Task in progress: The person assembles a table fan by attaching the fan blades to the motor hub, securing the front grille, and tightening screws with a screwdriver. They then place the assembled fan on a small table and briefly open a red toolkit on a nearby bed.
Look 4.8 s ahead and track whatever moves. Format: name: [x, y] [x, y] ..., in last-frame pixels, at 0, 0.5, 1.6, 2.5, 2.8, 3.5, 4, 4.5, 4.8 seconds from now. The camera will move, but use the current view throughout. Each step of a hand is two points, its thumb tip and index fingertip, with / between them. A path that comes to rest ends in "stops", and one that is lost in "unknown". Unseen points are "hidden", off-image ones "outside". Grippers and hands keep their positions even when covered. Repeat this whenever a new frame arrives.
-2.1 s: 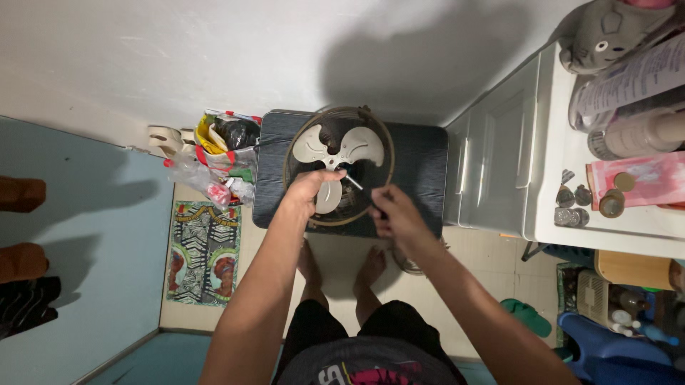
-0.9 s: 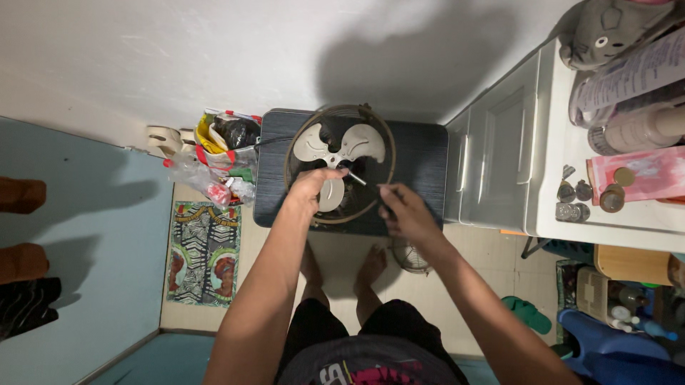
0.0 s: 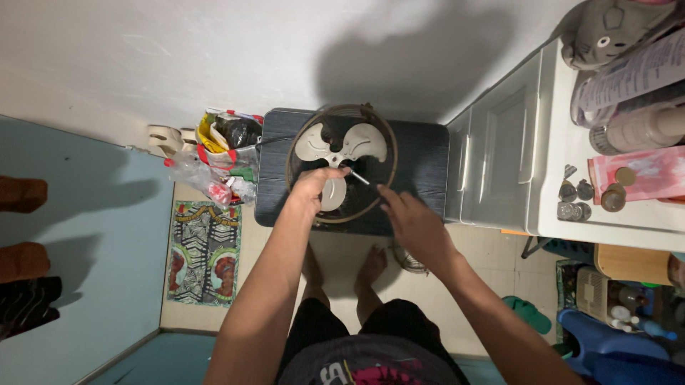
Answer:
right hand: [383, 209]/[381, 186] [384, 197]/[395, 197] [398, 184]/[383, 208] [385, 210]/[394, 201] [402, 178]/[387, 212] [395, 190]/[392, 215] [379, 209]/[394, 215] [386, 203]/[393, 210] [383, 198]/[388, 214]

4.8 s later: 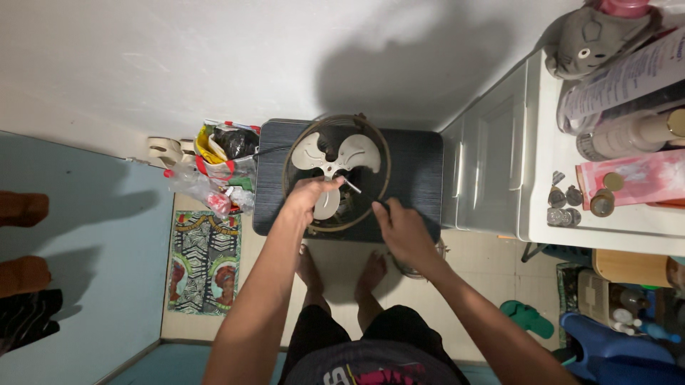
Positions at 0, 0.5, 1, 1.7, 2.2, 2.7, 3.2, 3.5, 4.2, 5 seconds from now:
black-handled screwdriver: [370, 200] [370, 204] [389, 199] [394, 180] [484, 156] [572, 164] [575, 167] [580, 182] [573, 181] [573, 181]
left hand: [341, 181]/[339, 183] [341, 181]/[333, 180] [339, 179]/[335, 181] [334, 180]/[318, 173] [345, 122]/[336, 123] [404, 131]/[410, 124] [401, 152]/[403, 141] [333, 160]/[336, 153] [287, 174]/[284, 162] [315, 192]/[289, 135]
right hand: [377, 206]/[383, 221] [375, 207]/[383, 226] [395, 200]/[396, 209] [412, 192]/[413, 211] [510, 170]/[501, 167] [612, 192]/[609, 184] [597, 194]/[609, 184] [598, 202]/[618, 197] [383, 202]/[406, 167] [363, 195]/[379, 200]

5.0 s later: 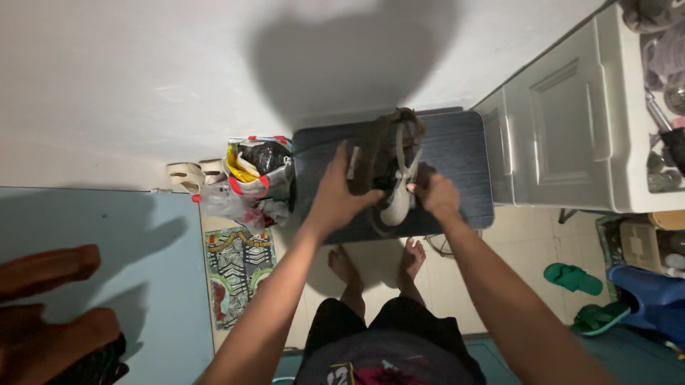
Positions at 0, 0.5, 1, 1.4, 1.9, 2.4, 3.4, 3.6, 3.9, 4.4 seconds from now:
table fan with three silver blades: [387, 173] [375, 165] [359, 173] [358, 175] [358, 184] stops
round wire front grille: [444, 242] [444, 242] [444, 242] [444, 242] [444, 242] [444, 242] [484, 264] [522, 275] [646, 300] outside
left hand: [381, 196]/[341, 141] [347, 155]/[354, 107] [346, 120]/[367, 108] [340, 130]/[364, 102] [494, 251]/[518, 250] [452, 246]/[454, 242] [465, 245]/[468, 238] [502, 250]/[507, 239] [630, 255]/[620, 242] outside
right hand: [409, 188]/[426, 189] [435, 214]/[437, 212] [462, 238]/[461, 238] [481, 233]/[477, 233] [555, 272]/[548, 270] [498, 282]/[494, 280] [516, 285]/[519, 294] [556, 305]/[564, 310] [683, 359]/outside outside

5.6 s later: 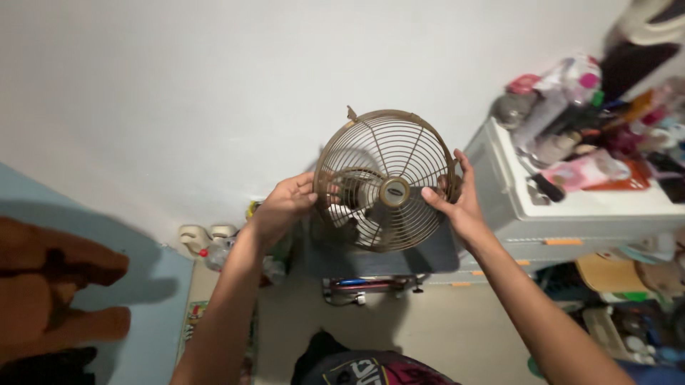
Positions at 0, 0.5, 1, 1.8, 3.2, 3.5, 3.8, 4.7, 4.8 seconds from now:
round wire front grille: [387, 184] [368, 174] [371, 163] [369, 180] [361, 210] stops
left hand: [320, 195]/[334, 178] [300, 176]/[316, 166] [313, 143]/[304, 119] [309, 148]/[304, 134] [339, 191]/[328, 175] [337, 193]/[326, 178] [339, 191]/[329, 173] [362, 188]/[350, 165] [362, 188]/[350, 167]
right hand: [425, 194]/[457, 154] [399, 178]/[429, 141] [402, 160]/[428, 118] [402, 171]/[426, 130] [377, 207]/[395, 175] [374, 206]/[395, 176] [374, 209]/[394, 179] [375, 212]/[403, 194] [375, 210]/[402, 194]

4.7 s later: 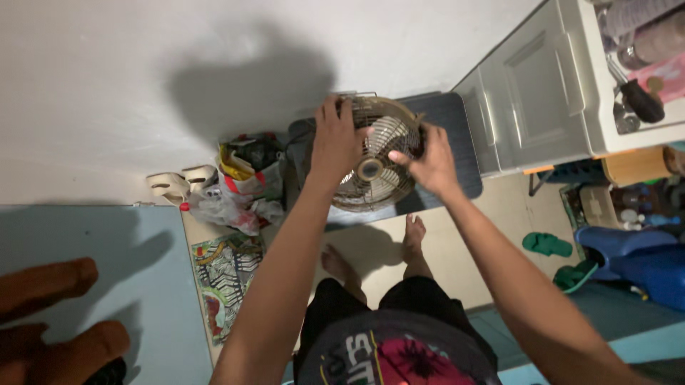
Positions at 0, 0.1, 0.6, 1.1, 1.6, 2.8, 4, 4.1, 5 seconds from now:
round wire front grille: [370, 161] [371, 162] [368, 157] [370, 141] [367, 148] [359, 144] [370, 144] stops
left hand: [371, 131]/[349, 98] [370, 130]/[349, 100] [346, 162]/[319, 121] [341, 137]/[319, 101] [346, 169]/[304, 130] [345, 190]/[327, 202] [347, 194]/[330, 198] [348, 194]/[329, 197] [322, 196]/[315, 187]
right hand: [389, 158]/[424, 124] [390, 157]/[423, 125] [390, 149]/[418, 122] [384, 118]/[410, 108] [441, 136]/[447, 122] [413, 183]/[412, 185] [414, 183]/[410, 185] [416, 182]/[413, 186] [419, 177]/[416, 178]

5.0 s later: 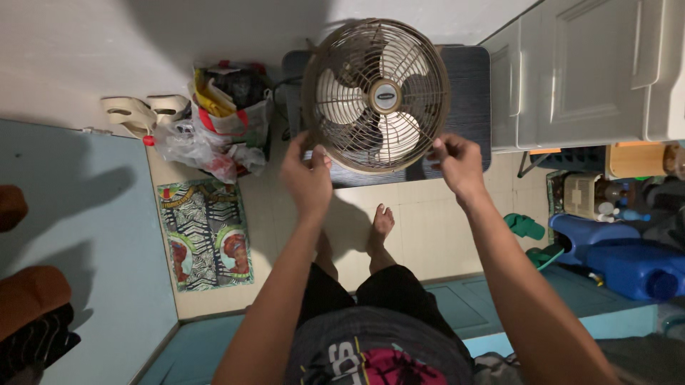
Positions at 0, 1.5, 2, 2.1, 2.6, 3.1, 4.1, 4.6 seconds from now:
round wire front grille: [383, 96] [376, 93] [375, 94] [375, 96] [375, 95] [375, 98] [373, 105] [372, 106]
left hand: [319, 146]/[311, 135] [300, 131]/[295, 107] [295, 127]/[293, 102] [296, 128]/[294, 103] [306, 138]/[304, 141] [289, 64]/[279, 50] [350, 55]/[317, 35] [352, 38]/[317, 21]
right hand: [434, 140]/[429, 141] [422, 152]/[425, 140] [418, 156]/[420, 150] [418, 156]/[420, 153] [414, 158]/[417, 159] [442, 124]/[447, 122] [419, 81]/[445, 68] [418, 81]/[436, 71]

